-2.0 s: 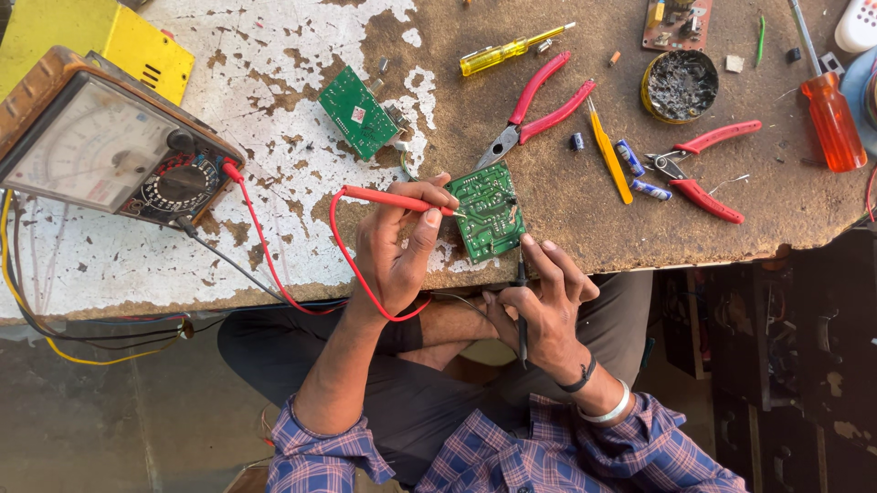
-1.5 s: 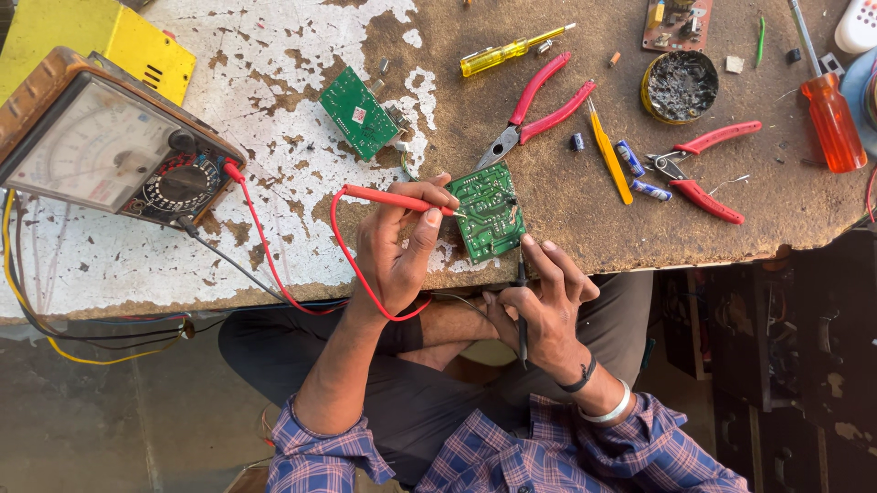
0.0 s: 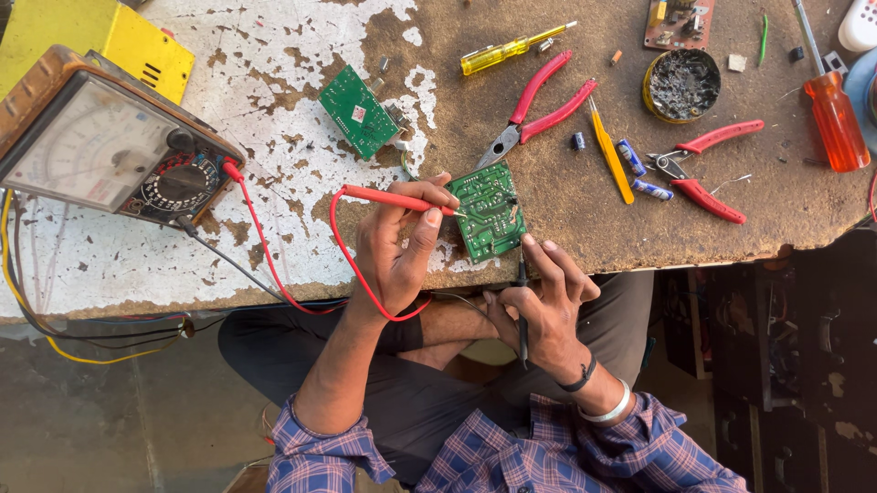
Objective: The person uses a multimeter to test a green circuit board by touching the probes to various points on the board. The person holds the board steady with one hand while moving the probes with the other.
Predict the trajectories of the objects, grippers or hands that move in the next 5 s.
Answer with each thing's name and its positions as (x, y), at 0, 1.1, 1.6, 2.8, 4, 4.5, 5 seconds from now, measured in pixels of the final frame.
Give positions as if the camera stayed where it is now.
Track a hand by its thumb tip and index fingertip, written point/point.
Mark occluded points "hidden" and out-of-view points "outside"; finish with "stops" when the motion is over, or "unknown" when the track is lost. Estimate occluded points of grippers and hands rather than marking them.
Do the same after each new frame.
red multimeter probe: (397, 200) (398, 200) (398, 198) (383, 211) (389, 212) (405, 216) (401, 212)
left hand: (433, 210)/(443, 202) (435, 211)/(445, 202) (434, 212)/(445, 201) (421, 222)/(429, 209) (425, 223)/(436, 212) (437, 229)/(444, 220) (435, 223)/(444, 215)

